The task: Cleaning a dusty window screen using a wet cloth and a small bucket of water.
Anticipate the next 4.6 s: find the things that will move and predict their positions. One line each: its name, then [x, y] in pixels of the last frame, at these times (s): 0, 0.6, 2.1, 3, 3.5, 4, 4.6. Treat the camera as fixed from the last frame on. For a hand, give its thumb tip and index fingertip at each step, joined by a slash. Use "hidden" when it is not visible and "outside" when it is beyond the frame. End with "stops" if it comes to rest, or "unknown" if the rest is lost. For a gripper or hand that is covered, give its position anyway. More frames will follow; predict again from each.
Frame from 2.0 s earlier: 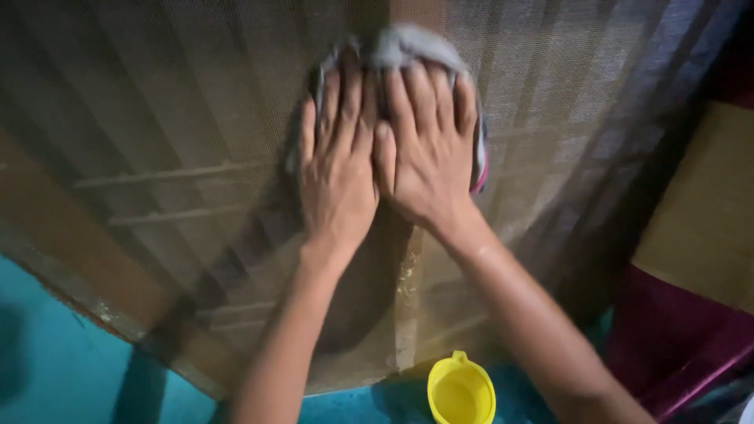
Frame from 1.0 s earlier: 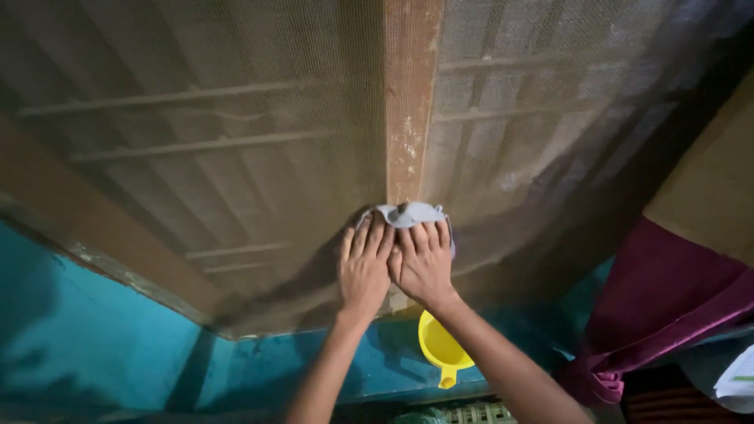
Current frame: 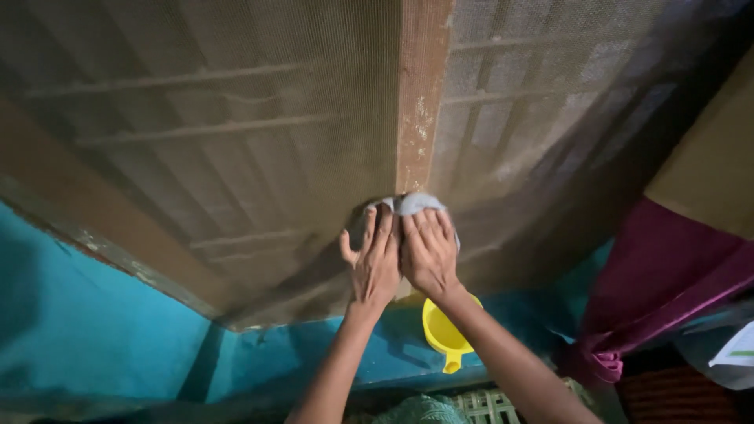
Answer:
grey and pink cloth: [410, 210] [405, 224] [410, 231] [413, 232] [419, 175] [415, 257] [414, 206]
left hand: [396, 242]/[394, 212] [389, 253]/[390, 225] [403, 261]/[397, 234] [400, 258]/[399, 237] [404, 221]/[404, 191] [397, 282]/[400, 261] [398, 243]/[398, 210]
right hand: [407, 230]/[408, 206] [403, 247]/[406, 221] [408, 258]/[411, 230] [404, 253]/[409, 229] [410, 210]/[419, 183] [405, 279]/[411, 254] [398, 236]/[409, 205]

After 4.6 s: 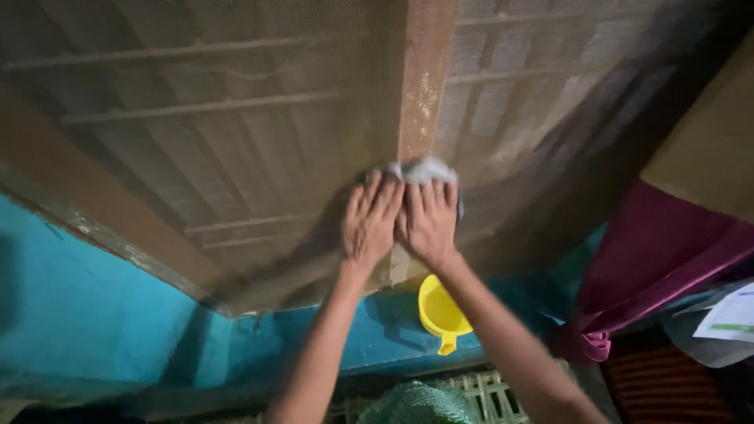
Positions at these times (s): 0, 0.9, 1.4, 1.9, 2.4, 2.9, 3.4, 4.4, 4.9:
grey and pink cloth: [415, 175] [421, 200] [534, 60] [457, 230] [469, 225] [481, 221] [550, 125] [510, 209] [618, 138]
left hand: [398, 214]/[399, 180] [408, 233]/[405, 205] [490, 116]/[509, 71] [436, 255]/[441, 232] [572, 48]/outside [467, 244]/[466, 228] [530, 163]/[535, 133] [500, 229]/[500, 212] [608, 172]/[636, 142]
right hand: [398, 205]/[411, 174] [410, 227]/[417, 199] [524, 101]/[542, 61] [445, 249]/[450, 233] [588, 35]/outside [468, 241]/[472, 226] [528, 155]/[545, 125] [503, 227]/[511, 211] [589, 167]/[602, 145]

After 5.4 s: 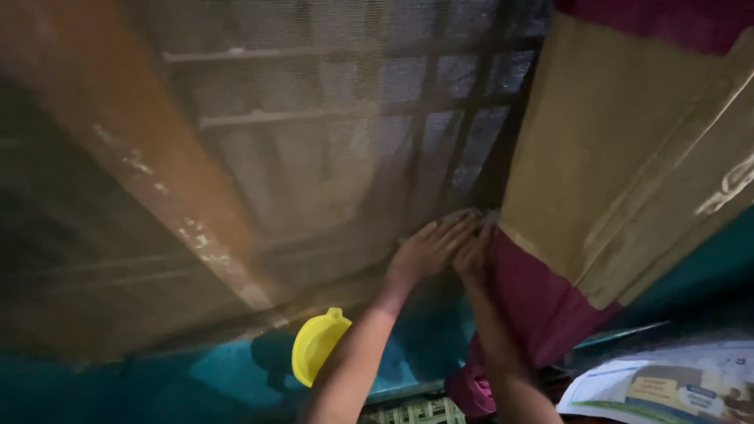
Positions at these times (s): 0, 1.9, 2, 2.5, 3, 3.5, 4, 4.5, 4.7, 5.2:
grey and pink cloth: [474, 219] hidden hidden [384, 194] [350, 238] [342, 295] [397, 225] [457, 251] [460, 265] [438, 285]
left hand: [455, 247]/[475, 225] [397, 309]/[410, 287] [375, 319]/[394, 278] [332, 233]/[338, 210] [308, 268]/[304, 247] [307, 335]/[305, 311] [354, 264]/[354, 233] [398, 260]/[419, 244] [409, 274]/[425, 257] [376, 286]/[416, 280]
right hand: [472, 235]/[480, 217] [411, 284]/[414, 274] [410, 287]/[411, 280] [360, 217]/[365, 200] [319, 256]/[326, 239] [326, 320]/[319, 303] [378, 240]/[395, 221] [426, 253]/[447, 243] [425, 271]/[435, 262] [418, 281]/[422, 272]

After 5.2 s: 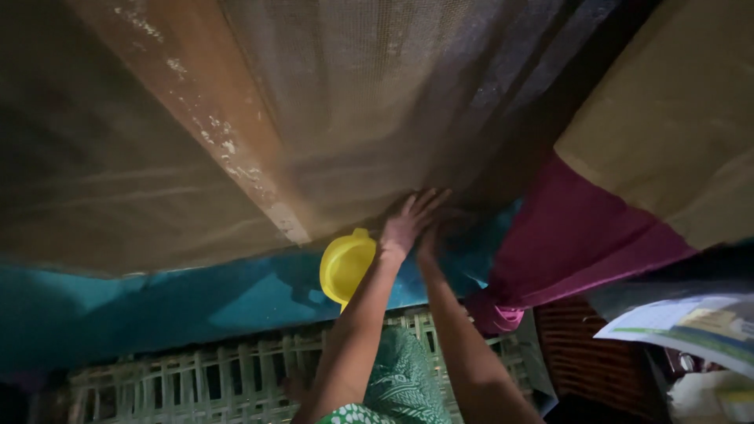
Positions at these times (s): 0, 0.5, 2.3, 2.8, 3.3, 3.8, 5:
grey and pink cloth: [454, 220] hidden [481, 238] [456, 234] [432, 243] [372, 247] [379, 274]
small yellow plastic bucket: [351, 270] [351, 270] [351, 270] [385, 280] [340, 297] [329, 293] [377, 277]
left hand: [400, 216]/[441, 212] [396, 222]/[434, 210] [384, 275]/[369, 253] [366, 286]/[355, 274] [320, 300]/[306, 287] [316, 301]/[297, 289] [360, 282]/[349, 276]
right hand: [434, 216]/[436, 207] [410, 225]/[411, 209] [464, 227]/[479, 222] [445, 217]/[477, 220] [422, 231]/[436, 230] [391, 222]/[384, 223] [387, 271]/[384, 254]

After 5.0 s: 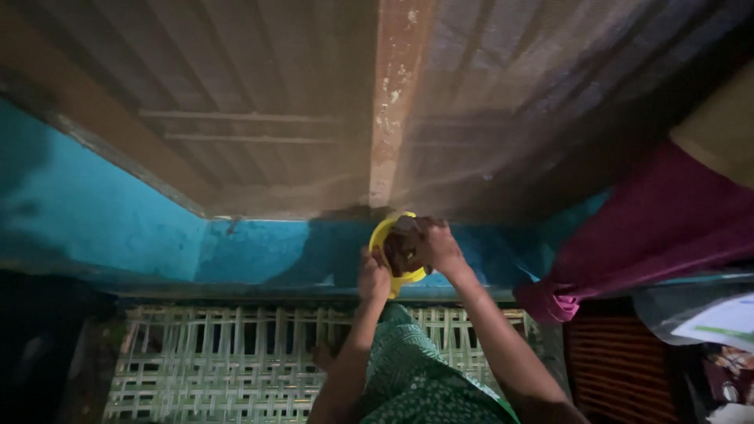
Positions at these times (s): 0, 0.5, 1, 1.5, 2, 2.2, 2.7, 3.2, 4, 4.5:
grey and pink cloth: [404, 244] [395, 254] [402, 249] [402, 243] [402, 242] [403, 240] [410, 225] [417, 224] [413, 215] [411, 245]
small yellow plastic bucket: [399, 250] [399, 253] [401, 248] [404, 244] [404, 242] [406, 241] stops
left hand: [381, 254]/[371, 248] [375, 261]/[369, 254] [382, 255]/[372, 249] [384, 251]/[376, 244] [384, 246]/[378, 242] [384, 243]/[376, 236] [401, 244]/[379, 223] [414, 233]/[408, 215] [406, 214]/[399, 197] [395, 216]/[419, 239]
right hand: [412, 241]/[410, 226] [401, 279]/[383, 255] [399, 268]/[395, 247] [393, 257]/[387, 243] [396, 262]/[386, 241] [392, 257]/[385, 239] [420, 208]/[412, 203] [426, 211]/[417, 198] [419, 228]/[415, 199] [426, 247]/[407, 229]

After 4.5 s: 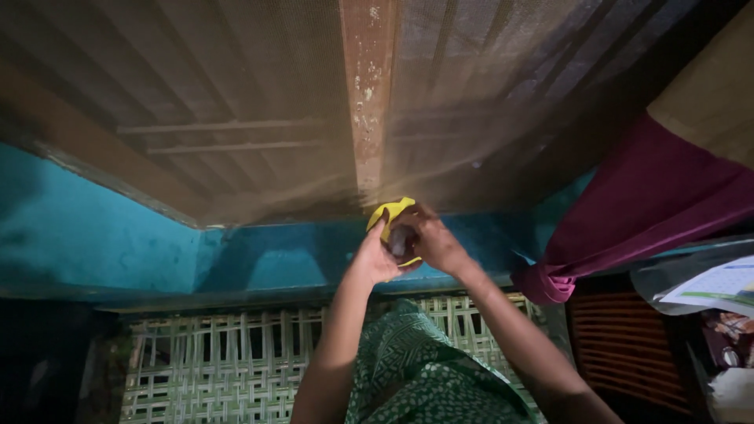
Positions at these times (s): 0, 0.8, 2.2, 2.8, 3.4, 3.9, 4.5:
grey and pink cloth: [402, 240] [404, 229] [395, 230] [410, 255] [397, 214] [406, 211] [408, 211]
left hand: [383, 212]/[410, 233] [394, 209]/[409, 209] [383, 245]/[408, 247] [401, 255]/[434, 261] [385, 219]/[388, 210] [395, 209]/[403, 196] [397, 209]/[405, 193]
right hand: [415, 242]/[394, 225] [427, 214]/[415, 215] [427, 207]/[414, 182] [400, 233]/[401, 217] [396, 224]/[397, 211] [393, 217]/[394, 211] [397, 221]/[399, 225]

